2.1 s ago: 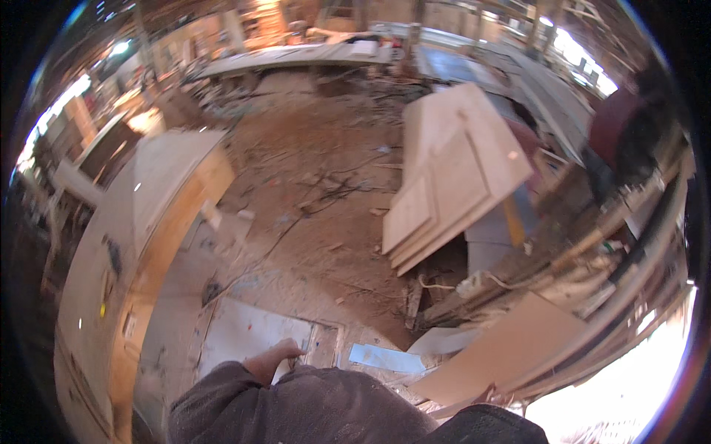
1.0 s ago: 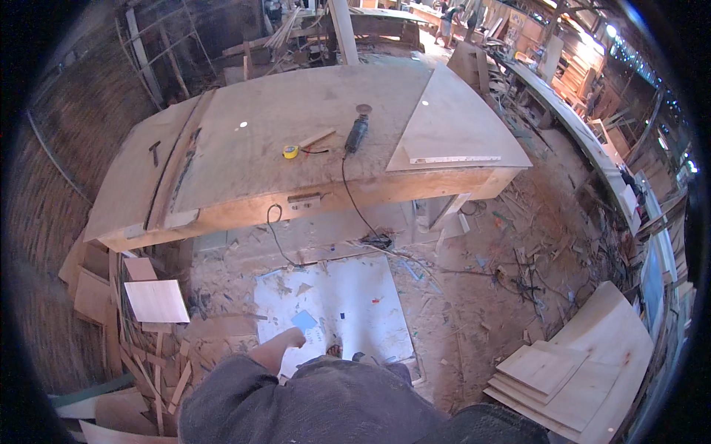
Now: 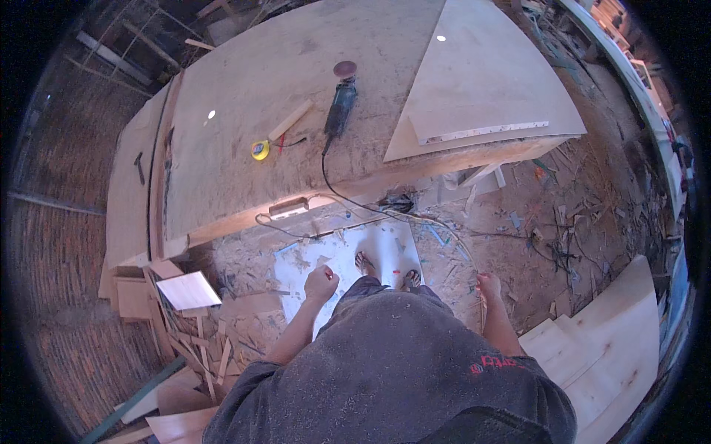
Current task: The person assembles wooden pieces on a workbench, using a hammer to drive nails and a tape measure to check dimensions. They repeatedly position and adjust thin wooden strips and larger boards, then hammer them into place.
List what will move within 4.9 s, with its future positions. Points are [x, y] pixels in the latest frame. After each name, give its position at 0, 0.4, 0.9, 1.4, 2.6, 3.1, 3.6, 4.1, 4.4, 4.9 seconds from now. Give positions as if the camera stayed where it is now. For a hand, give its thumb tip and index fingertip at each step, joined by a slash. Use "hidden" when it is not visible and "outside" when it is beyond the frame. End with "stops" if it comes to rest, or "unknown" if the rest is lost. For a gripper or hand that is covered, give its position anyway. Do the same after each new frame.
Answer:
narrow plywood board: [480, 121] [480, 121] [480, 121] [466, 120] [281, 197] [226, 179] [202, 171] stops
T-shaped wooden saw fence: [158, 172] [158, 172] [158, 172] [158, 172] [158, 172] [158, 172] [158, 172] [178, 186] [169, 185] [143, 192]
left hand: [335, 274]/[330, 274] [320, 207]/[314, 208] [333, 155]/[325, 152] [336, 188]/[328, 184] [265, 349]/[265, 352] [247, 341]/[249, 346] [169, 292]/[173, 300] [152, 255]/[158, 260] [146, 258]/[152, 260] [131, 266]/[141, 259]
right hand: [476, 278]/[478, 277] [462, 259]/[466, 259] [478, 140]/[486, 122] [469, 150]/[461, 118] [300, 192]/[283, 174] [226, 171]/[225, 163] [217, 181]/[221, 170] [205, 235]/[217, 238] [192, 234]/[201, 235] [130, 265]/[132, 249]

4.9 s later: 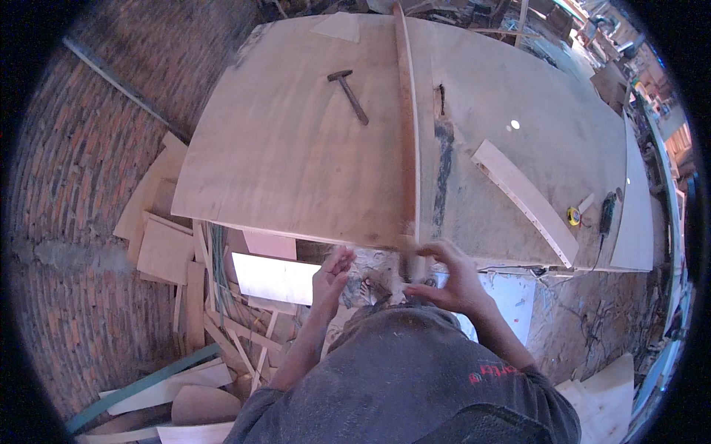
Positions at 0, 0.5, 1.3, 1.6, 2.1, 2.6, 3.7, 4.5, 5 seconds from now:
T-shaped wooden saw fence: [409, 144] [396, 145] [389, 145] [394, 147] [394, 141] [394, 141] [391, 168] stops
hammer: [349, 95] [349, 95] [349, 95] [349, 95] [344, 91] [404, 130] [423, 204] [423, 183] [432, 186]
left hand: [350, 269]/[343, 250] [321, 259]/[321, 256] [311, 255]/[307, 268] [328, 148]/[314, 156] [358, 119]/[352, 122] [406, 187]/[395, 196] [391, 260]/[373, 270] stops
right hand: [415, 285]/[427, 254] [417, 283]/[420, 248] [431, 279]/[432, 251] [446, 265]/[450, 244] [475, 300]/[482, 294] [446, 195]/[447, 184] [436, 212]/[432, 199] [431, 191]/[427, 176] [432, 188]/[430, 187]

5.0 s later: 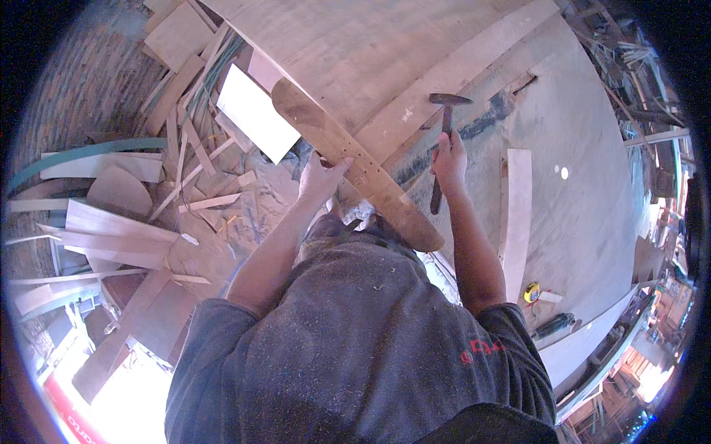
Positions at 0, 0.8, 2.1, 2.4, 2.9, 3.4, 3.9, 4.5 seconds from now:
T-shaped wooden saw fence: [428, 98] [425, 99] [435, 71] [372, 54] [330, 80] [330, 82] [330, 77] [334, 76]
hammer: [446, 131] [451, 127] [449, 146] [463, 131] [417, 42] [415, 32] [427, 29] [416, 34]
left hand: [349, 161]/[327, 155] [347, 161]/[327, 153] [334, 146]/[337, 144] [231, 129]/[240, 127] [185, 182]/[190, 178] stops
right hand: [443, 134]/[443, 133] [446, 133]/[456, 124] [444, 167]/[455, 159] [452, 144]/[465, 138] [414, 65]/[430, 52] [412, 54]/[428, 40] stops

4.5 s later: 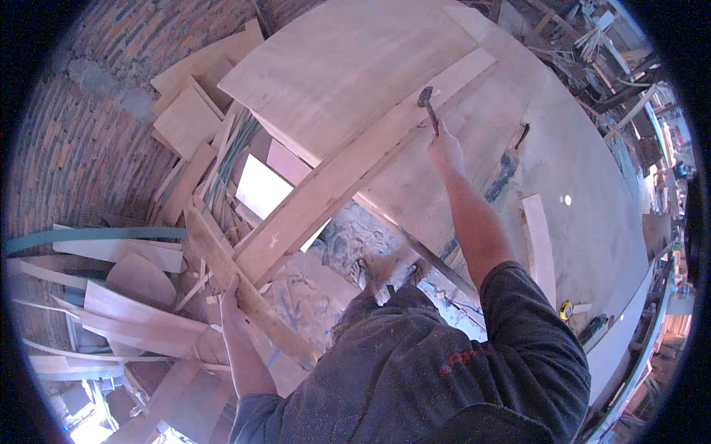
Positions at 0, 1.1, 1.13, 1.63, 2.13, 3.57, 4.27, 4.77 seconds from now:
T-shaped wooden saw fence: [355, 162] [371, 137] [371, 136] [432, 80] [467, 128] [445, 120] [444, 126] [454, 140]
hammer: [432, 117] [478, 262] [479, 263] [507, 272] [521, 313] [565, 249] stops
long thin wooden strip: hidden [601, 120] [601, 120] [601, 120] [601, 120] [596, 116] [579, 164] [532, 231]
left hand: [234, 278]/[237, 275] [230, 266]/[233, 263] [230, 262]/[233, 259] [330, 185]/[313, 170] [375, 236]/[399, 216] [394, 253]/[374, 219] [402, 252]/[380, 214] [465, 270]/[457, 266]
right hand: [435, 135]/[442, 119] [468, 281]/[476, 273] [469, 283]/[477, 275] [489, 289]/[499, 284] [499, 320]/[506, 318] [621, 147]/[626, 142] [556, 252]/[551, 252] [451, 328]/[446, 326]

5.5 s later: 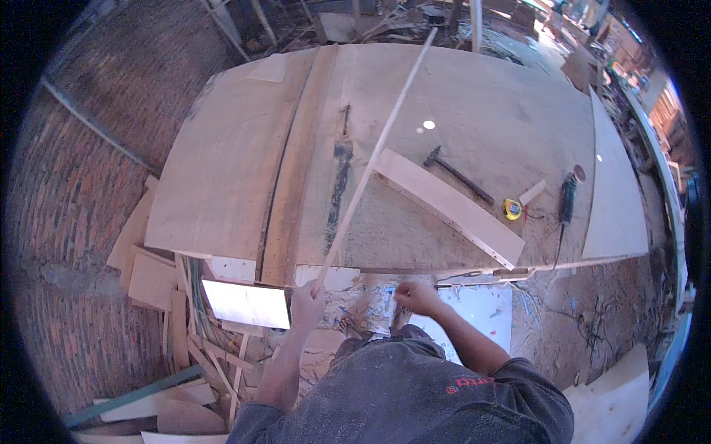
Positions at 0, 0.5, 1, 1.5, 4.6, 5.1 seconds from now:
long thin wooden strip: [375, 155] [335, 302] [304, 295] [274, 313] outside outside
left hand: [323, 288]/[320, 287] [301, 349]/[295, 350] [270, 361]/[262, 351] [279, 330]/[278, 327] outside outside
right hand: [395, 299]/[398, 293] [389, 222]/[396, 210] [342, 265]/[355, 252] [296, 307]/[306, 288] unknown

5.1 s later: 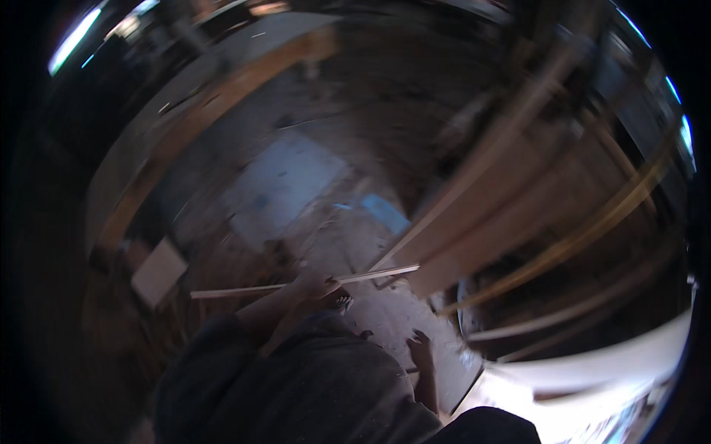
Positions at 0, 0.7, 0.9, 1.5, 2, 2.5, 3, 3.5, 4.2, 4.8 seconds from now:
T-shaped wooden saw fence: [127, 162] [127, 162] [127, 162] [127, 162] [127, 162] [127, 162] [127, 162] [124, 158] [127, 155] [106, 163]
long thin wooden strip: [311, 283] [217, 231] [227, 190] [176, 156] [156, 157] [173, 124] [169, 113] stops
short wooden block: [207, 81] [207, 81] [207, 81] [207, 81] [207, 81] [207, 81] [207, 81] [207, 81] [221, 77] [168, 130]
left hand: [338, 287]/[332, 283] [248, 222]/[243, 216] [172, 179]/[164, 182] [136, 164]/[130, 167] [142, 164]/[139, 166] [129, 216]/[135, 222] [125, 214]/[136, 228] [134, 200]/[143, 206] [134, 199]/[141, 200] [106, 196]/[109, 198]
right hand: [408, 338]/[415, 329] [289, 247]/[298, 239] [291, 212]/[301, 211] [271, 150]/[278, 147] [196, 154]/[199, 153] [179, 127]/[182, 125] [174, 120]/[173, 115] [179, 138]/[181, 133] [219, 88]/[225, 84] [175, 132]/[176, 131]

